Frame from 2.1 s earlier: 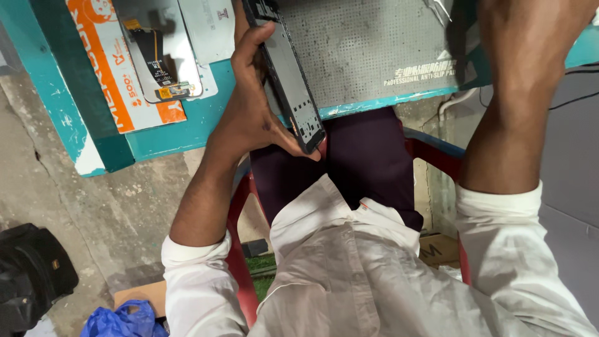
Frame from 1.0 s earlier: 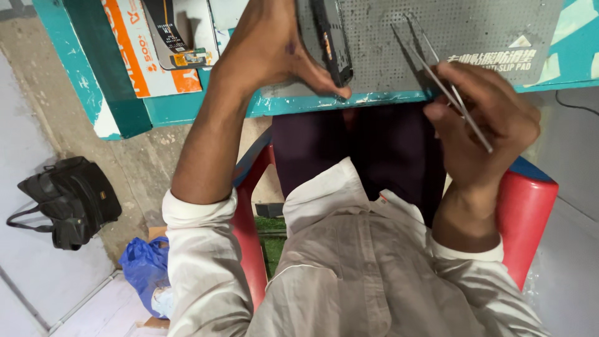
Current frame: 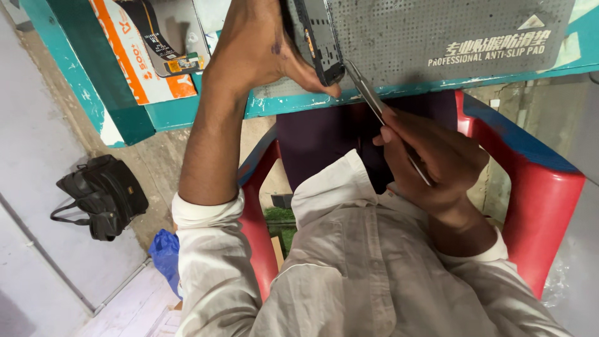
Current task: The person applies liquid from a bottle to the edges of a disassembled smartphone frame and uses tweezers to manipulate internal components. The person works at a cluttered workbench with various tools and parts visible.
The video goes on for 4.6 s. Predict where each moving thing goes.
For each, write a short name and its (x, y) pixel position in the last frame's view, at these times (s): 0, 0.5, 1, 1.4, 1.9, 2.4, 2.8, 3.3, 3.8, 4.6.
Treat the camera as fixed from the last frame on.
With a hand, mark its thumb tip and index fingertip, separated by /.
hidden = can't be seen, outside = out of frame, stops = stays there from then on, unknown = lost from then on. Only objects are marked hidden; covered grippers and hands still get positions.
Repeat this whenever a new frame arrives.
black smartphone frame: (316, 26) (314, 26) (312, 25) (310, 22) (311, 10) (300, 4) (294, 2) (299, 1) (304, 22) (299, 31)
metal tweezers: (389, 124) (385, 130) (382, 118) (368, 47) (368, 25) (367, 90) (362, 71) outside (361, 80) (366, 105)
left hand: (321, 89)/outside (319, 94)/(289, 6) (319, 73)/(287, 3) (319, 89)/outside (328, 77)/outside (330, 100)/outside (333, 97)/outside (327, 109)/outside (332, 137)/outside (314, 149)/outside
right hand: (386, 125)/(391, 107) (384, 132)/(388, 116) (373, 115)/(376, 96) (355, 49)/(356, 33) (352, 21)/(355, 8) (357, 90)/(360, 75) (351, 73)/(352, 59) outside (350, 88)/(351, 64) (353, 112)/(354, 87)

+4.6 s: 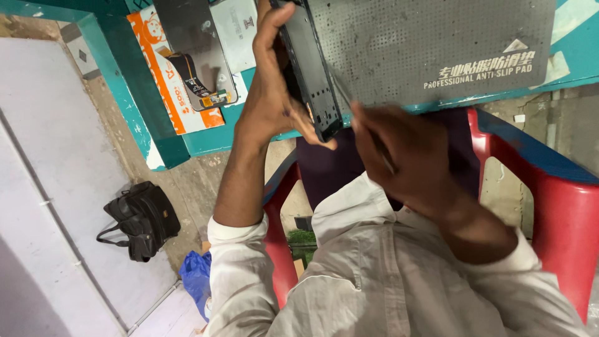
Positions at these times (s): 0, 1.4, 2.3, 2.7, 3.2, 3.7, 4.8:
black smartphone frame: (309, 64) (311, 68) (309, 66) (312, 67) (310, 63) (305, 57) (300, 53)
metal tweezers: (362, 120) (382, 151) (348, 88) (350, 93) (362, 124) (362, 133) (324, 43)
left hand: (326, 163)/(280, 18) (340, 133)/(263, 16) (338, 118)/(273, 19) (335, 116)/(277, 25) (336, 135)/(271, 23) (341, 148)/(270, 13) (344, 134)/(269, 4)
right hand: (356, 128)/(355, 107) (375, 154)/(374, 135) (343, 89)/(344, 76) (343, 94)/(342, 79) (351, 126)/(351, 109) (354, 134)/(355, 116) (320, 45)/(319, 29)

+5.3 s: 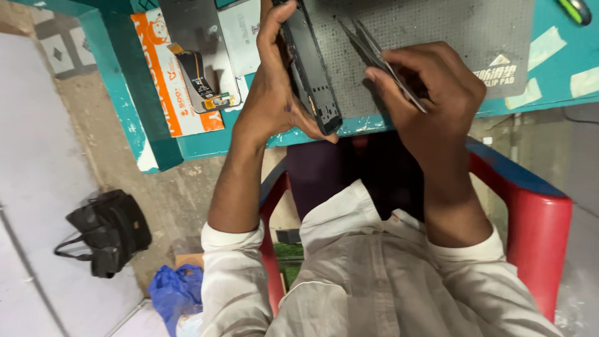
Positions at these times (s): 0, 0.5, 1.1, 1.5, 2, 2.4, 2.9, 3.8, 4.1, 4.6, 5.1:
black smartphone frame: (310, 62) (308, 73) (312, 69) (319, 73) (316, 72) (319, 73) (325, 73) (329, 67) (330, 67) (327, 75) (327, 81)
metal tweezers: (389, 67) (412, 52) (396, 121) (426, 122) (443, 163) (482, 159) (482, 158) (491, 166) (504, 174) (460, 160) (397, 154)
left hand: (337, 147)/(281, 16) (339, 143)/(283, 24) (334, 132)/(282, 28) (342, 124)/(293, 25) (326, 110)/(293, 51) (329, 124)/(298, 59) (333, 118)/(303, 57) (345, 113)/(321, 104) (346, 114)/(323, 101) (334, 114)/(312, 71) (332, 128)/(307, 60)
right hand: (370, 68)/(388, 51) (375, 35)/(375, 22) (379, 108)/(384, 91) (405, 107)/(406, 91) (434, 152)/(441, 140) (466, 141)/(477, 131) (468, 143)/(474, 132) (489, 147)/(484, 134) (505, 161)/(500, 131) (443, 149)/(450, 128) (379, 140)/(384, 123)

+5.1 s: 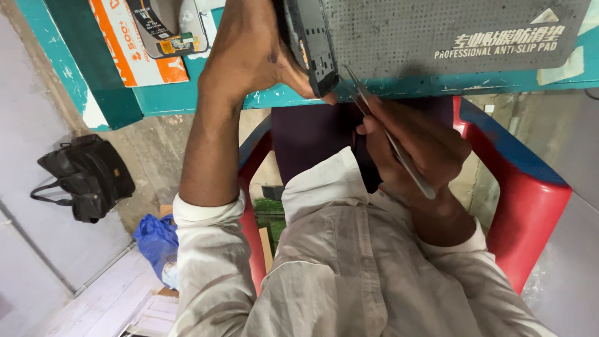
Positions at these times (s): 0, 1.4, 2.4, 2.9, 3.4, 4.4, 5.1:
black smartphone frame: (312, 33) (296, 27) (299, 17) (300, 10) (296, 12) (308, 3) (312, 10)
metal tweezers: (389, 133) (357, 54) (353, 16) outside outside outside outside
left hand: (318, 92)/(285, 3) (312, 81)/outside (325, 83)/outside (321, 93)/outside (322, 93)/outside (341, 107)/outside (342, 113)/outside
right hand: (369, 113)/(376, 92) (341, 39)/(344, 18) (334, 13)/(338, 4) outside outside outside outside

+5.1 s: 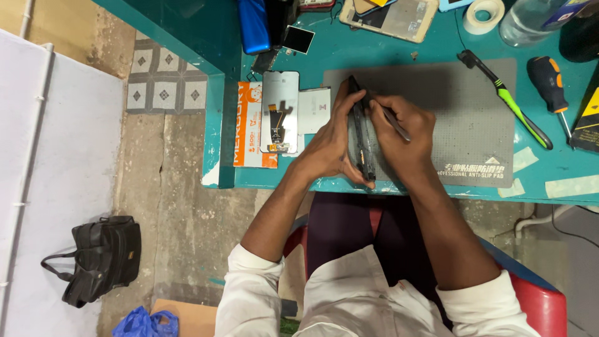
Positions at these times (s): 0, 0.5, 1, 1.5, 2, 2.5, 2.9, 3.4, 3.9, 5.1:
black smartphone frame: (361, 129) (352, 131) (352, 137) (350, 144) (349, 145) (351, 145) (347, 145) (350, 146) (348, 148) (350, 137)
metal tweezers: (388, 117) (402, 179) (409, 197) (414, 197) (432, 171) (407, 194) (420, 187) (429, 184) (405, 182) hidden
left hand: (369, 191)/(359, 91) (361, 189)/(345, 96) (359, 166)/(337, 103) (356, 175)/(338, 107) (352, 184)/(338, 112) (354, 185)/(340, 112) (349, 183)/(337, 114) (349, 188)/(336, 113) (349, 180)/(335, 116) (354, 184)/(335, 105)
right hand: (373, 103)/(374, 98) (385, 167)/(387, 161) (388, 180)/(394, 172) (389, 177)/(394, 171) (403, 162)/(401, 163) (388, 178)/(393, 170) (396, 171)/(398, 168) (402, 168)/(403, 168) (388, 169)/(393, 163) unknown

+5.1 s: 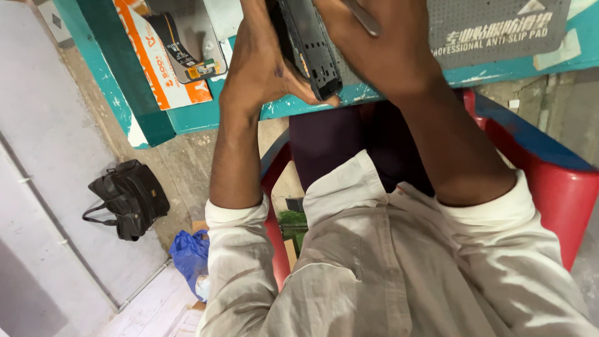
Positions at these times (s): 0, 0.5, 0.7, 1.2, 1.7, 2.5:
black smartphone frame: (309, 36) (307, 27) (307, 22) (300, 18) (305, 22) (299, 20)
metal tweezers: hidden hidden hidden outside outside (426, 92)
left hand: (332, 103)/outside (334, 106)/outside (334, 106)/outside (343, 114)/outside (344, 114)/outside (339, 112)/outside

